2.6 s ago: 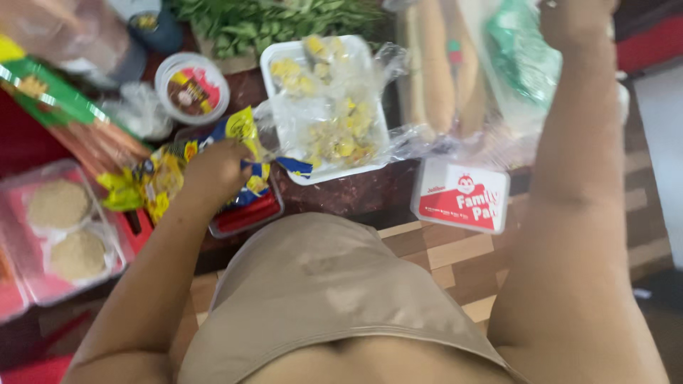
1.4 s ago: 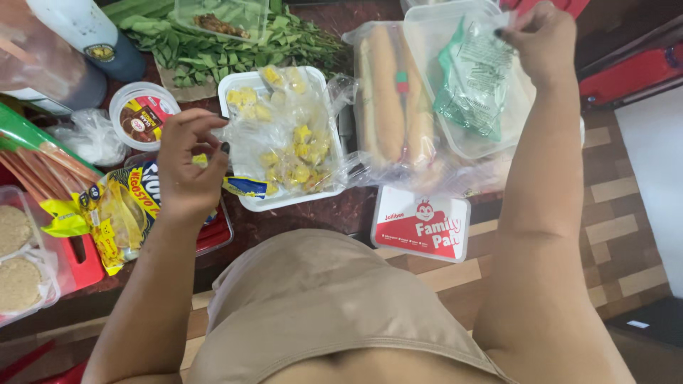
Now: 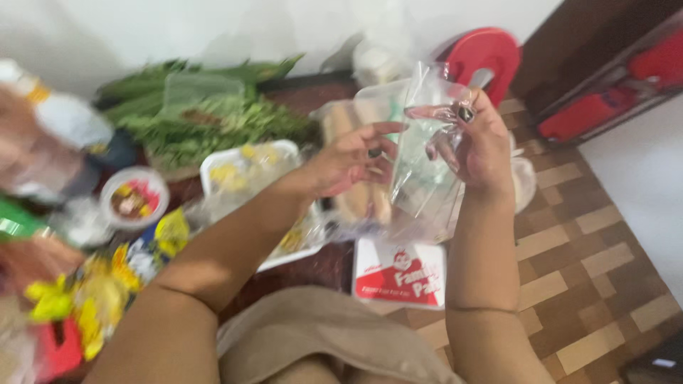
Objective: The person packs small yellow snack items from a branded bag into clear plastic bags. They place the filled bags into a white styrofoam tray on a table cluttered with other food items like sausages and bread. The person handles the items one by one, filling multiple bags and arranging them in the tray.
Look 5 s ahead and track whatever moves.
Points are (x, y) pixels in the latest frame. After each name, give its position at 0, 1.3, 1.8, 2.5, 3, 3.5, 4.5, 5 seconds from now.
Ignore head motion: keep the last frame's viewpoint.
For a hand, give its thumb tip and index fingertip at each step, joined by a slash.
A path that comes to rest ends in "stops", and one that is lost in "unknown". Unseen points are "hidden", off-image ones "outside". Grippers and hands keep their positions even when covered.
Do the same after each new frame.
yellow and blue siomai package: (120, 272) (120, 272) (120, 272) (120, 272) (120, 272) (120, 272) (132, 281) (129, 284)
clear plastic bag: (429, 144) (210, 219) (171, 247) (165, 257) (185, 249) (198, 244) (53, 295) (49, 305)
left hand: (366, 148)/(390, 132) (80, 254)/(91, 249) (71, 257)/(81, 253) (74, 271)/(87, 255) (106, 283)/(97, 262) (203, 269)/(192, 260) (30, 317)/(21, 285) (30, 324)/(21, 300)
right hand: (461, 113)/(457, 108) (237, 218)/(209, 214) (251, 225)/(248, 226) (238, 242)/(240, 245) (249, 229)/(247, 230) (203, 253)/(208, 250) (176, 277)/(176, 258) (167, 283)/(159, 287)

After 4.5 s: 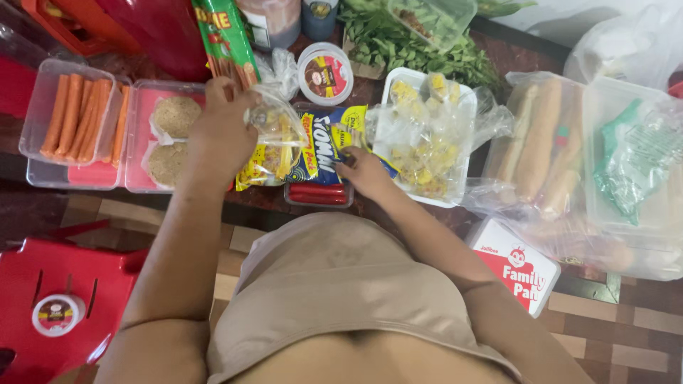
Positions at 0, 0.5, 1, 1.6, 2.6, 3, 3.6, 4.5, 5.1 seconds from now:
yellow and blue siomai package: (309, 147) (295, 146) (299, 146) (295, 150) (298, 155) (296, 153) (304, 155) (294, 152) (290, 162)
clear plastic bag: (275, 126) (265, 132) (274, 141) (290, 132) (278, 137) (276, 142) (285, 145) (264, 141) (264, 142)
left hand: (253, 134)/(259, 102) (247, 139)/(249, 114) (263, 145)/(270, 137) (290, 154)/(298, 117) (255, 154)/(267, 113) (252, 158)/(266, 117) (262, 160)/(276, 119) (242, 157)/(248, 111) (241, 158)/(248, 111)
right hand: (337, 165)/(344, 149) (322, 164)/(313, 163) (339, 165)/(333, 150) (300, 153)/(297, 134) (316, 144)/(307, 128) (315, 138)/(314, 131) (325, 152)/(317, 133) (309, 168)/(304, 155) (302, 150)/(300, 134)

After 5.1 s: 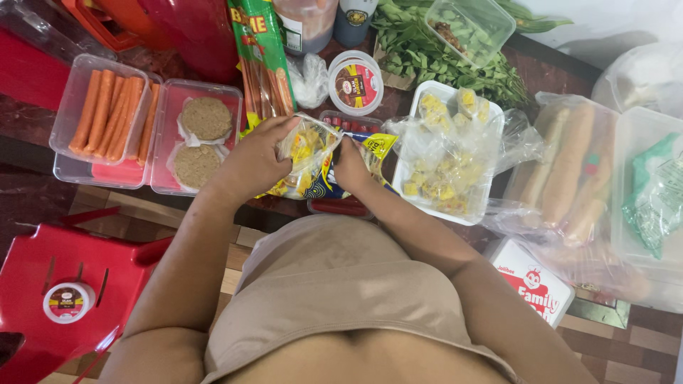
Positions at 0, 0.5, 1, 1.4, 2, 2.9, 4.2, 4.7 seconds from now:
yellow and blue siomai package: (323, 165) (325, 166) (333, 178) stops
clear plastic bag: (311, 147) (308, 148) (321, 153) (324, 154) (315, 147) (333, 153) stops
yellow siomai dumpling: hidden hidden hidden (376, 160) (309, 153) hidden hidden hidden
left hand: (287, 162)/(297, 116) (284, 160)/(298, 117) (295, 164)/(315, 122) (301, 168)/(323, 126) (292, 162)/(311, 118) (317, 167)/(340, 126) (317, 164)/(340, 118) (314, 163)/(339, 117)
right hand: (335, 154)/(335, 138) (326, 146)/(332, 151) (353, 168)/(354, 160) (369, 172)/(375, 153) (374, 170)/(371, 158) (349, 175)/(353, 165) (353, 164)/(353, 158) (353, 172)/(356, 155)

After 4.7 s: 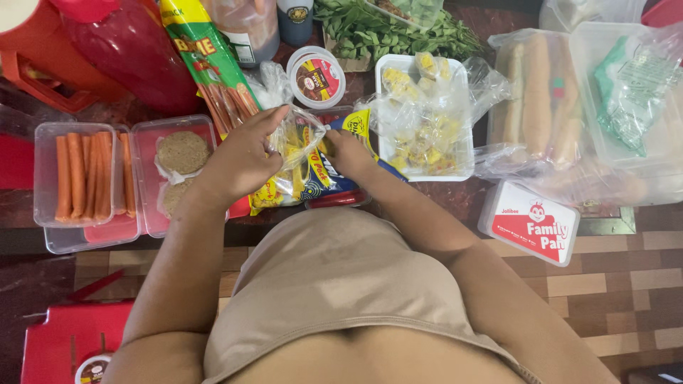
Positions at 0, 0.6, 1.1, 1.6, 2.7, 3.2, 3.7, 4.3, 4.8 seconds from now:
yellow and blue siomai package: (313, 169) (313, 164) (255, 144) stops
clear plastic bag: (296, 141) (297, 136) (311, 135) (349, 114) (365, 112) stops
clear plastic bag: hidden hidden hidden hidden (674, 61) outside (475, 139) (367, 181) (351, 187)
left hand: (276, 157)/(286, 104) (279, 153)/(288, 102) (295, 151)/(307, 97) (335, 117)/(359, 65) (457, 135)/(475, 89) (495, 95)/(525, 44) (440, 125)/(445, 97) (349, 166)/(343, 140) (286, 160)/(278, 139)
right hand: (328, 157)/(326, 140) (339, 159)/(326, 148) (360, 145)/(346, 124) (370, 132)/(367, 118) outside outside (531, 117)/(534, 109) (403, 176)/(396, 147) (416, 167)/(414, 156)

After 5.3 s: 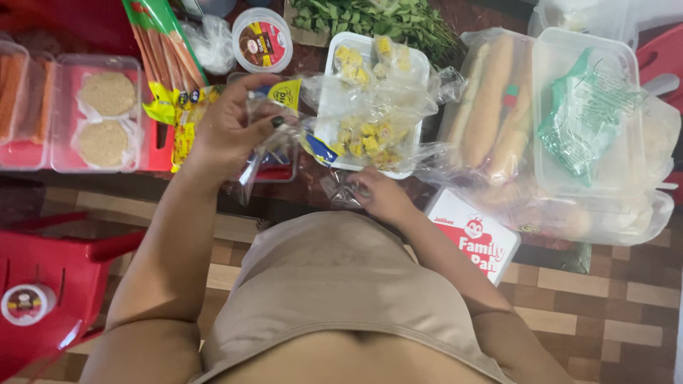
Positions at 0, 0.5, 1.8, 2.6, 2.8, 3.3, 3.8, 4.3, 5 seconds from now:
yellow and blue siomai package: (219, 126) (219, 126) (219, 126) (219, 126) (219, 126) (219, 126) (219, 126) (271, 130) (269, 133)
clear plastic bag: (288, 155) (288, 156) (315, 114) (322, 101) (323, 99) (321, 102) (253, 74) (252, 105) (251, 102)
left hand: (280, 123)/(278, 78) (247, 94)/(245, 46) (302, 125)/(291, 88) (318, 131)/(311, 126) (301, 122)/(291, 120) (292, 125)/(279, 101) (240, 105)/(239, 73) (233, 124)/(238, 105) (232, 126)/(225, 73)
right hand: (356, 195)/(349, 180) (351, 140)/(339, 126) (367, 117)/(369, 123) (336, 116)/(335, 117) (351, 106)/(346, 101) (354, 104)/(346, 72) (301, 110)/(291, 90) (301, 132)/(288, 112) (299, 123)/(293, 115)

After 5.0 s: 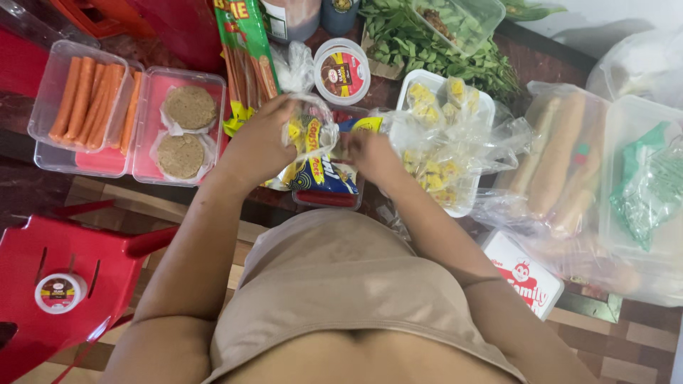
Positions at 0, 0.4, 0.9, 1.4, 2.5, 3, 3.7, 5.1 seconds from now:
left hand: (289, 148)/(292, 98) (287, 151)/(290, 101) (284, 152)/(286, 103) (284, 151)/(285, 102) (292, 159)/(294, 109) (292, 158)/(297, 107) (289, 157)/(292, 104) (295, 164)/(301, 110)
right hand: (346, 150)/(341, 141) (337, 178)/(324, 145) (328, 136)/(328, 142) (303, 160)/(292, 141) (356, 147)/(351, 138) (360, 137)/(353, 124) (349, 155)/(348, 145) (391, 132)/(390, 110)

